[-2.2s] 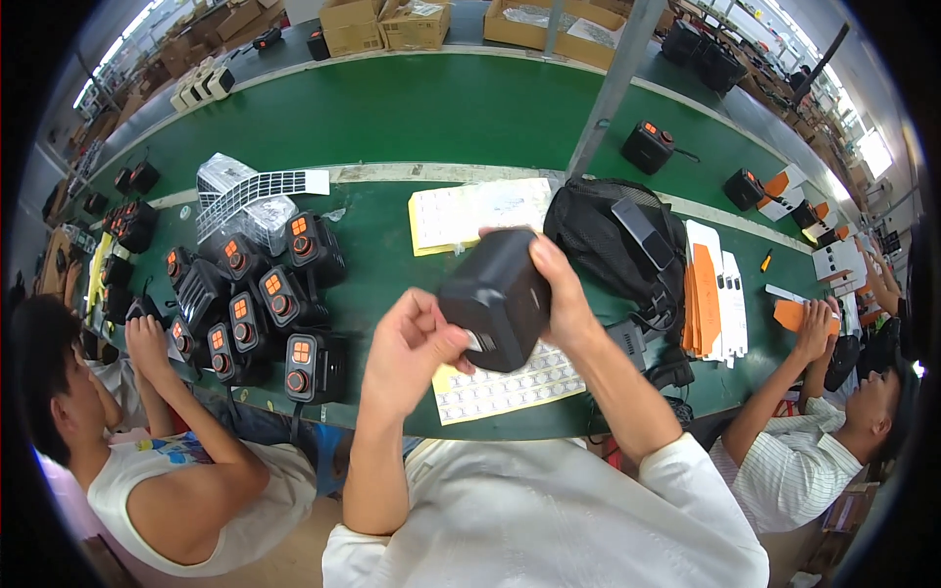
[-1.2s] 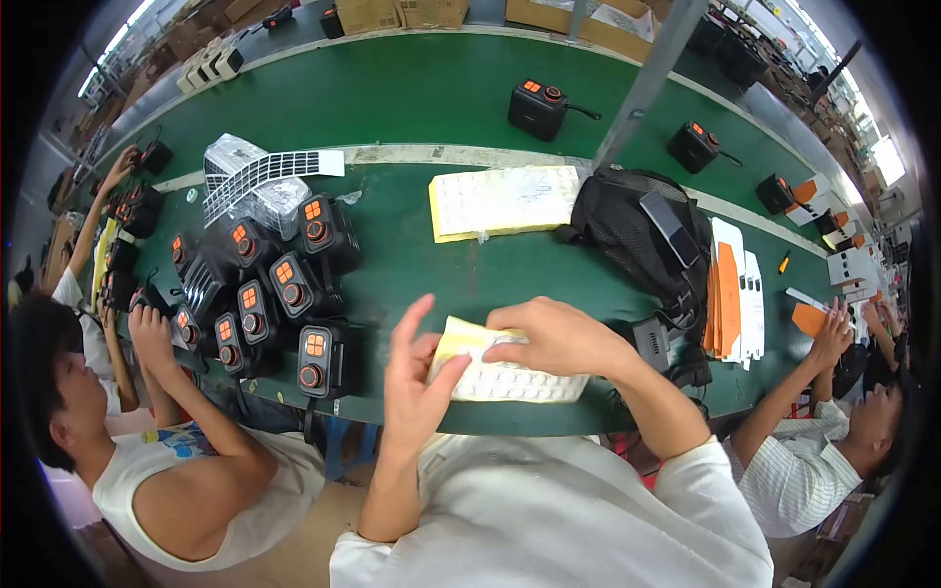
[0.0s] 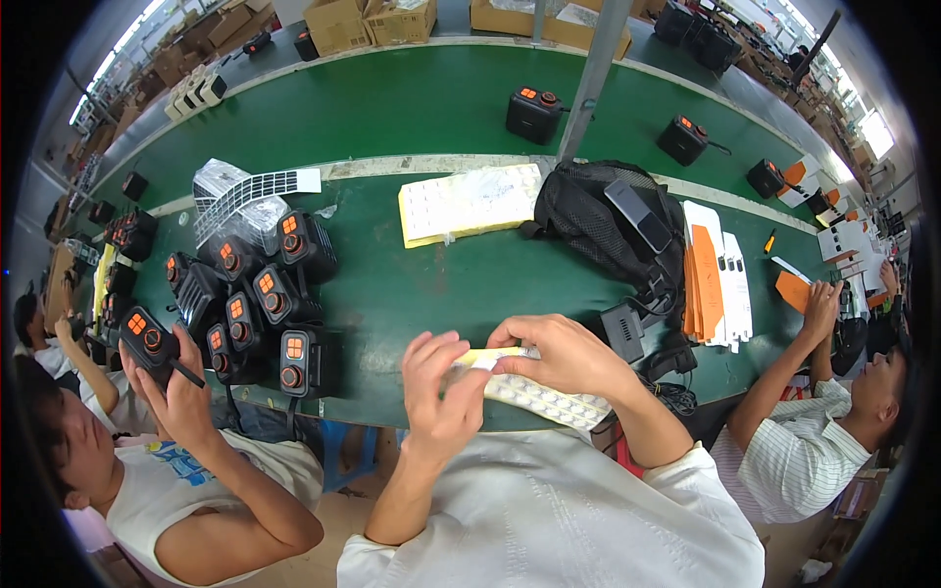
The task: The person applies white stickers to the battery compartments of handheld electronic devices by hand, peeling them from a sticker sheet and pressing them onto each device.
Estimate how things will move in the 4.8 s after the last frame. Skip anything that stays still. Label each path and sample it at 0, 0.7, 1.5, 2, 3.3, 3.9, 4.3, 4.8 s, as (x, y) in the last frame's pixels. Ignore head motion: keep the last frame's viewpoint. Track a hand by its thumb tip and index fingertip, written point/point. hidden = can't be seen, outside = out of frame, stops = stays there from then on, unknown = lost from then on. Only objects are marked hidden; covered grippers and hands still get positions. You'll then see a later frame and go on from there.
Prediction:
black device with orange buttons: (303, 363) (300, 364) (497, 366) (542, 345) (541, 350) (469, 114) (500, 122) (500, 122)
yellow sheet of white stickers: (529, 388) (532, 379) (532, 379) (532, 379) (532, 379) (537, 363) (501, 346) (516, 363)
small white sticker: (482, 363) (401, 477) (449, 417) (512, 368) (513, 378) hidden hidden hidden
left hand: (478, 371)/(480, 368) (390, 480)/(385, 480) (435, 418)/(429, 413) (498, 363)/(497, 366) (510, 367)/(485, 338) (492, 325)/(477, 312) (445, 336)/(446, 310) (446, 373)/(453, 343)
right hand: (498, 366)/(501, 347) (290, 357)/(349, 297) (523, 335)/(504, 317) (589, 280)/(522, 278) (595, 297)/(526, 269) (450, 130)/(465, 91) (429, 184)/(435, 137) (490, 369)/(461, 295)

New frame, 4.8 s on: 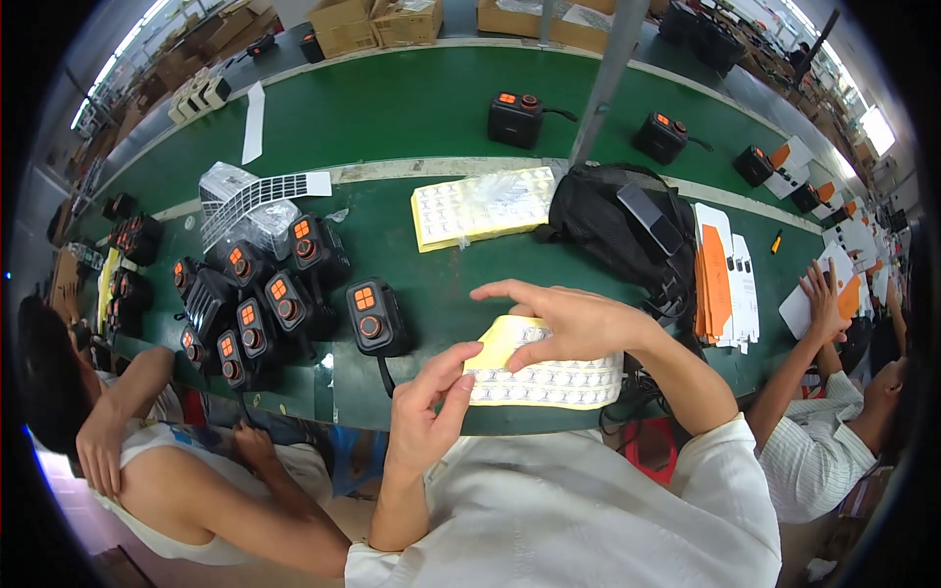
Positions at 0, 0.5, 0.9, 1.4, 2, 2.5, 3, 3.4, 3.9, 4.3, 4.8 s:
black device with orange buttons: (376, 316) (376, 316) (376, 316) (376, 316) (480, 323) (519, 334) (520, 336) (523, 338) (526, 334) (481, 106) (496, 120)
yellow sheet of white stickers: (541, 367) (547, 359) (545, 377) (502, 341) (502, 341) (502, 341) (502, 341) (502, 341) (502, 341) (521, 341) (509, 335)
small white sticker: hidden (471, 379) (484, 376) (382, 382) (427, 375) (500, 357) (500, 358) (502, 360) (505, 369) hidden hidden
left hand: (467, 378)/(474, 348) (468, 382)/(467, 371) (474, 382)/(467, 371) (378, 387)/(365, 366) (401, 372)/(402, 368) (486, 354)/(484, 352) (490, 356)/(483, 352) (493, 359)/(483, 355) (487, 344)/(474, 330) (457, 326)/(453, 296) (456, 340)/(453, 323)
right hand: (513, 373)/(482, 299) (505, 402)/(502, 364) (501, 393)/(512, 368) (378, 332)/(427, 259) (525, 271)/(482, 282) (568, 270)/(505, 281) (570, 276)/(509, 281) (574, 280)/(514, 280) (564, 269)/(516, 263) (464, 115)/(485, 84) (380, 186)/(395, 156)

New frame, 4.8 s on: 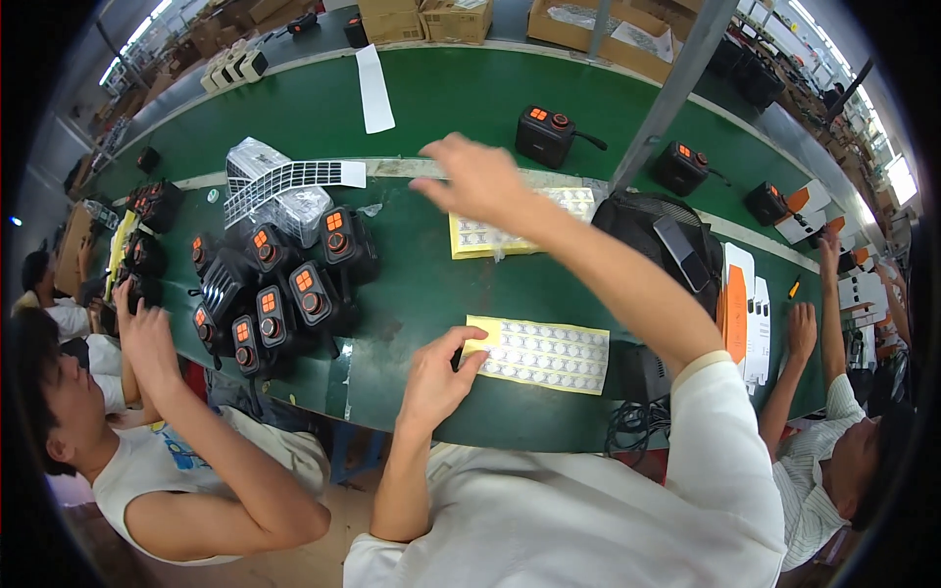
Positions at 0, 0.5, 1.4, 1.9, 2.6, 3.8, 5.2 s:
black device with orange buttons: (347, 243) (368, 241) (545, 402) (553, 404) (563, 387) (553, 336) (672, 171)
yellow sheet of white stickers: (535, 354) (530, 349) (546, 357) (546, 356) (546, 356) (546, 356) (540, 376)
small white sticker: hidden hidden (495, 371) (497, 363) (544, 406) (523, 365) hidden
left hand: (479, 351)/(479, 334) (488, 372)/(487, 351) (491, 368)/(490, 350) (490, 364)/(490, 370) (537, 404)/(528, 403) (448, 338)/(459, 334) (462, 373)/(449, 341)
right hand: (419, 187)/(437, 157) (349, 228)/(374, 226) (585, 352)/(519, 354) (607, 364)/(535, 344) (616, 340)/(545, 340) (599, 263)/(523, 274) (511, 350)/(520, 333)

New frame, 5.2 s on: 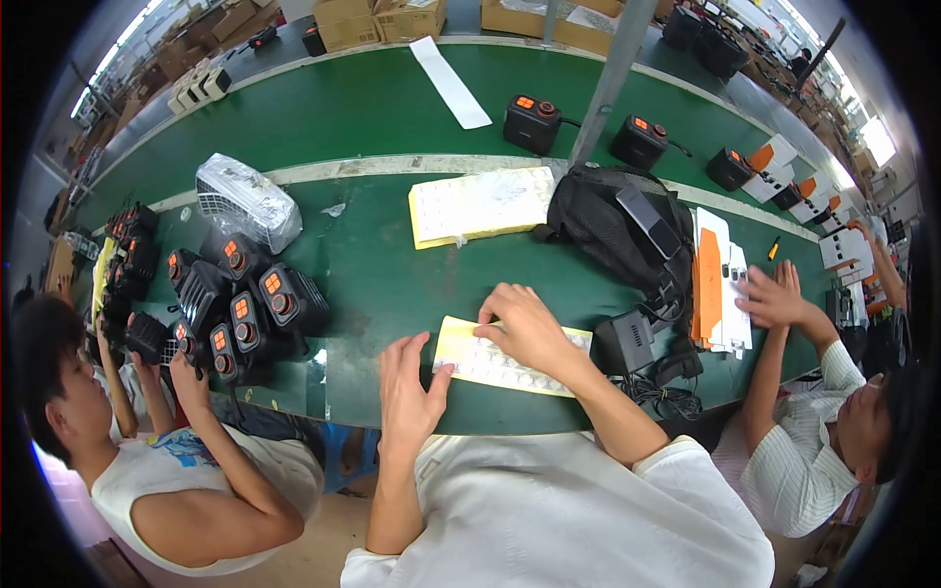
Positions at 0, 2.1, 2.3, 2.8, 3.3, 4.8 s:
black device with orange buttons: (296, 298) (328, 292) (462, 293) (530, 322) (523, 328) (469, 100)
yellow sheet of white stickers: (513, 357) (548, 309) (548, 309) (548, 309) (548, 309) (533, 313)
small white sticker: hidden (341, 388) (387, 371) (505, 352) (499, 352) hidden
left hand: (435, 362)/(419, 331) (334, 382)/(334, 378) (372, 368)/(377, 369) (493, 349)/(490, 347) (486, 349)/(482, 349) (475, 274)/(475, 261)
right hand: (483, 334)/(491, 317) (341, 281)/(352, 242) (493, 257)/(449, 269) (569, 283)/(509, 287) (560, 290)/(509, 292) (466, 126)/(477, 81)

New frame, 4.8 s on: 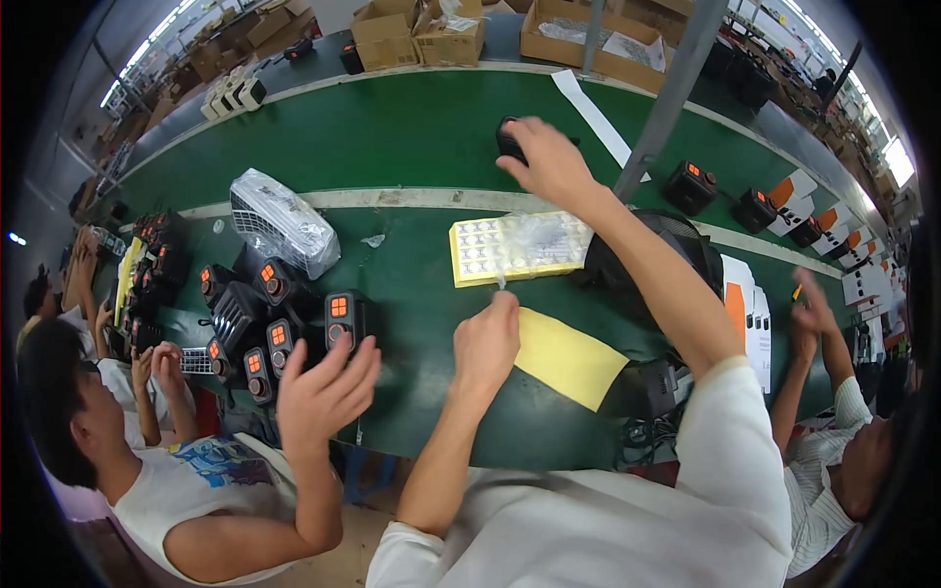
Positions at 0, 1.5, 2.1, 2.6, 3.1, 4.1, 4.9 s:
black device with orange buttons: (513, 143) (709, 218) stops
black device with orange buttons: (347, 320) (347, 320) (407, 311) (530, 380) (536, 385) (536, 387) (529, 139)
yellow sheet of white stickers: (565, 357) (552, 337) stops
small white sticker: hidden (425, 394) (394, 406) (502, 400) (508, 406) (502, 408) hidden
left hand: (511, 314)/(511, 301) (417, 391)/(411, 380) (388, 408)/(381, 394) (498, 398)/(480, 359) (506, 404)/(488, 364) (506, 409)/(495, 366) (499, 315)/(474, 297)
right hand: (507, 165)/(519, 120) (433, 321)/(458, 287) (420, 291)/(415, 275) (565, 312)/(515, 323) (568, 325)/(523, 329) (568, 341)/(532, 326) (505, 139)/(524, 113)

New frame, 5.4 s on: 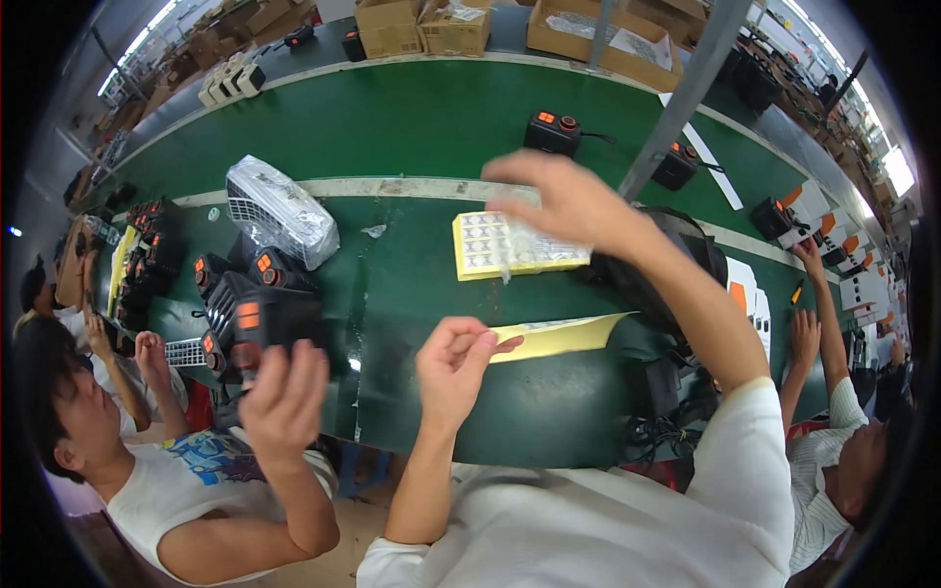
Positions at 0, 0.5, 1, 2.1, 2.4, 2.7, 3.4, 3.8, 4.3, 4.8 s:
black device with orange buttons: (275, 329) (275, 329) (275, 329) (275, 329) (275, 329) (363, 338) (552, 395) (573, 390) (571, 393) (581, 397)
yellow sheet of white stickers: (556, 337) (571, 434) (563, 425) (564, 451) (561, 395) stops
small white sticker: hidden hidden hidden hidden (453, 421) (398, 419) (508, 392) (537, 403) stops
left hand: (494, 339)/(493, 327) (500, 447)/(516, 433) (502, 423)/(508, 389) (513, 410)/(519, 409) (451, 423)/(445, 408) (395, 422)/(390, 411) (491, 391)/(491, 385) (526, 400)/(525, 395) (526, 399)/(521, 393) (537, 403)/(527, 398)
right hand: (498, 210)/(500, 168) (560, 428)/(518, 414) (556, 435)/(556, 365) (536, 395)/(534, 406) (513, 339)/(520, 326) (327, 332)/(384, 283) (592, 321)/(532, 319) (610, 323)/(553, 314) (609, 330)/(555, 315) (619, 338)/(566, 318)

